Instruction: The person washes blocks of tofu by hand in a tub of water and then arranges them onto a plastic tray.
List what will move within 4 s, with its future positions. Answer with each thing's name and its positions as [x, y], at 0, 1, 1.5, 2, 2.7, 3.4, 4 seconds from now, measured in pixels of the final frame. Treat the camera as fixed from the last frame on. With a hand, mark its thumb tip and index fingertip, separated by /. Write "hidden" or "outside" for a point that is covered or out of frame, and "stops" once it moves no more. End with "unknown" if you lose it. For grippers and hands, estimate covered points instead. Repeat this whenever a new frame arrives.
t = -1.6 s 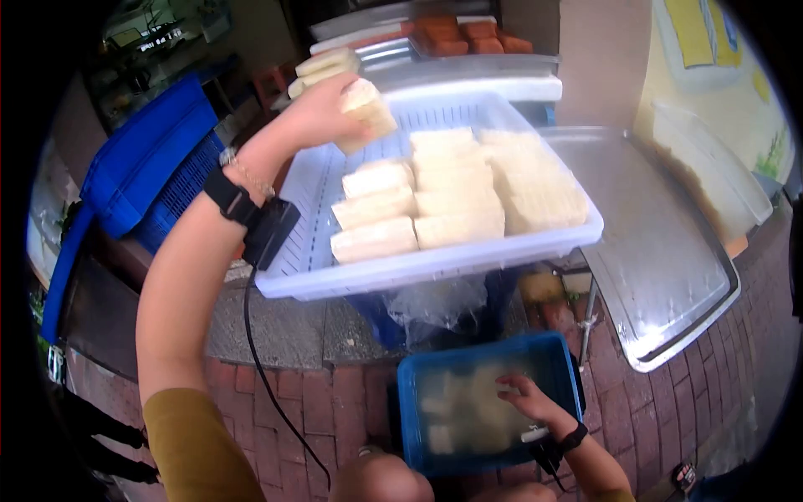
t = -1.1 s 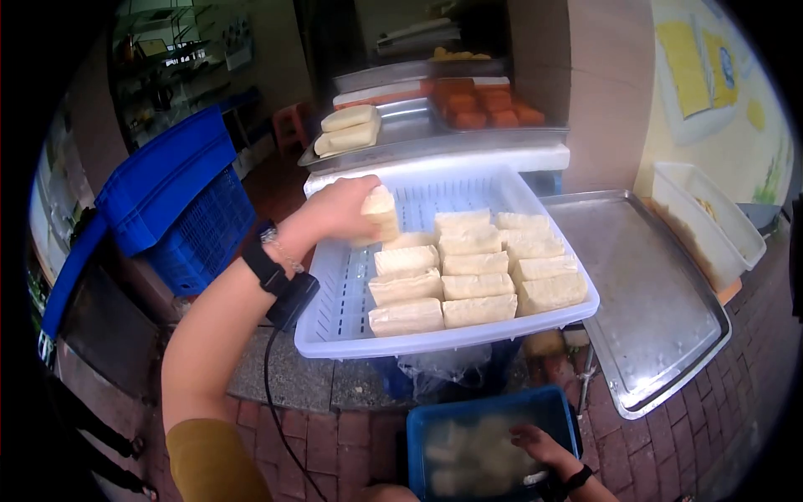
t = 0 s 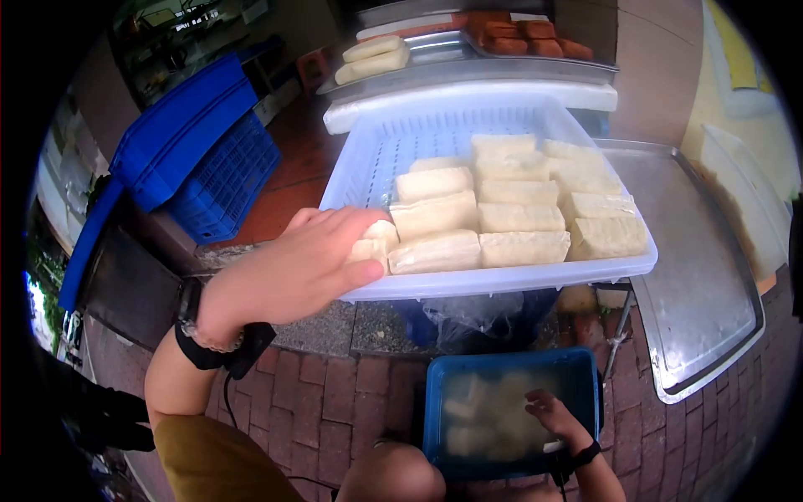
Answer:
stack of tofu blocks: [374, 246] [351, 244] [351, 244] [351, 244] [351, 244] hidden hidden
left hand: [381, 258]/[383, 217] [456, 177]/[450, 167] [475, 189]/[474, 170] [467, 142]/[456, 155] [424, 454]/[441, 434] [473, 408]/[495, 379] [478, 394]/[482, 372]
right hand: [527, 406]/[528, 396] [534, 411]/[533, 403] [526, 407]/[524, 397] [521, 409]/[518, 400] [545, 393]/[550, 380] [513, 398]/[523, 398] [481, 433]/[480, 422]

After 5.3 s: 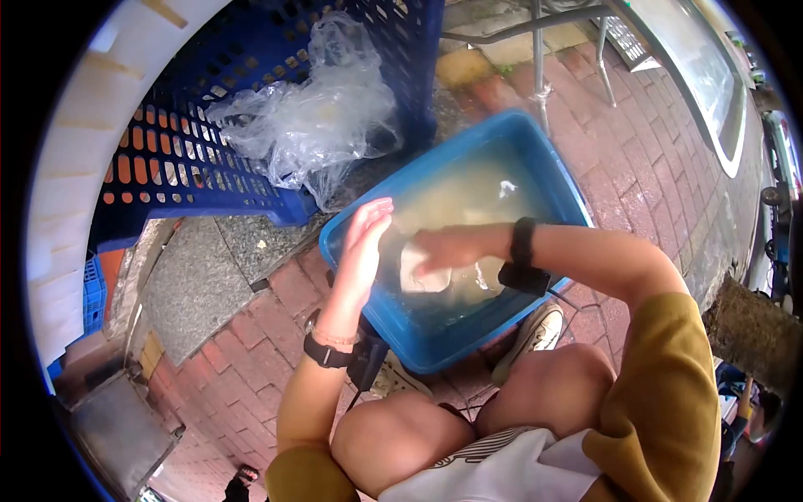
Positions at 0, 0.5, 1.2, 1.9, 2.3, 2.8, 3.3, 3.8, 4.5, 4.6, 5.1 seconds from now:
white tofu block: [424, 267] [453, 198] [442, 211] [439, 209] [447, 212] [434, 221] hidden hidden hidden hidden hidden
white tofu block: hidden hidden [467, 196] [494, 191] [487, 185] [450, 206] [443, 214] [446, 219] [418, 214] [418, 220] [437, 207]
left hand: [388, 215]/[391, 200] [432, 196]/[445, 199] [441, 205]/[440, 204] [437, 185]/[441, 196] [439, 187]/[438, 189] [428, 191]/[445, 189] [415, 187]/[442, 190] [449, 190]/[455, 195] [421, 191]/[422, 191] [424, 196]/[422, 194] [437, 186]/[442, 188]
right hand: [418, 270]/[414, 241] [465, 187]/[451, 202] [463, 186]/[455, 192] [494, 172]/[485, 179] [488, 163]/[481, 177] [448, 182]/[460, 178] [439, 196]/[456, 187] [447, 195]/[440, 195] [445, 266]/[441, 242] [448, 282]/[447, 261] [420, 275]/[420, 274]

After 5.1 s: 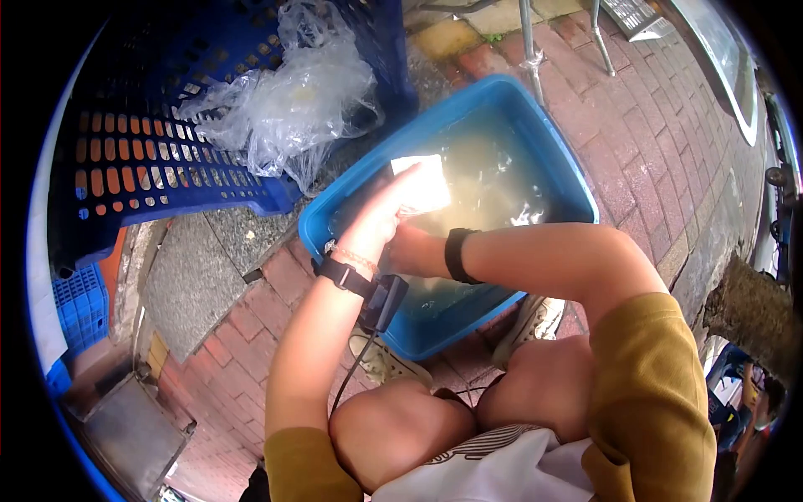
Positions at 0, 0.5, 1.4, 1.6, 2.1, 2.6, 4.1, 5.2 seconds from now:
white tofu block: hidden hidden [463, 146] [450, 158] [419, 178] [426, 179] [384, 215] [377, 223]
left hand: [420, 162]/[427, 163] [411, 165]/[414, 167] [404, 174]/[409, 175] [413, 172]/[411, 173] [405, 179]/[413, 172] [397, 168]/[418, 168] [370, 213]/[381, 201] [363, 217]/[377, 210]
right hand: [410, 256]/[410, 255] [458, 243]/[438, 234] [458, 145]/[468, 134] [444, 152]/[455, 137] [418, 178]/[432, 154] [422, 182]/[434, 156] [425, 230]/[393, 199] [419, 214]/[412, 185]

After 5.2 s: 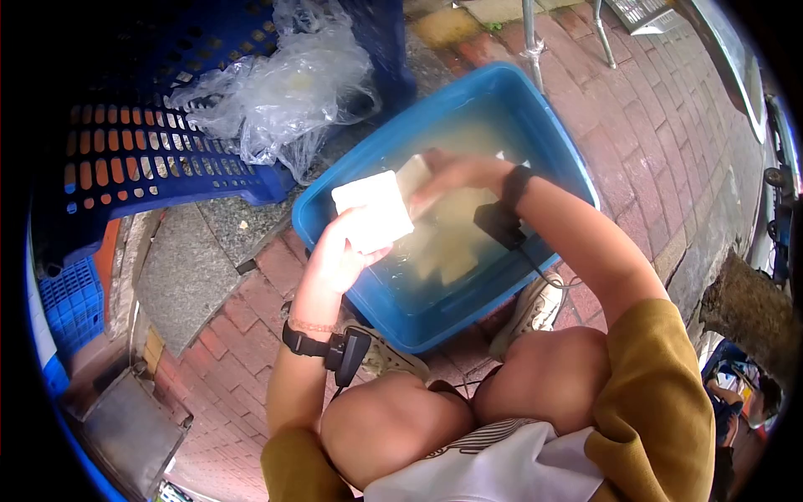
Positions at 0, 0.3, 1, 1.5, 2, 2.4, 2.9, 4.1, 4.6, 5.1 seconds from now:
white tofu block: [373, 211] [383, 211] [392, 213] stops
white tofu block: [415, 182] [459, 159] [453, 151] [455, 147] [459, 147] [459, 154] [460, 155] [442, 159] [445, 156] [452, 159]
right hand: [416, 202]/[409, 172] [449, 157]/[454, 140] [449, 140]/[454, 127] [447, 141]/[459, 124] [452, 129]/[466, 125] [453, 128]/[469, 130] [448, 138]/[457, 128] [441, 159]/[438, 140] [439, 137]/[452, 145] [449, 170]/[452, 150]

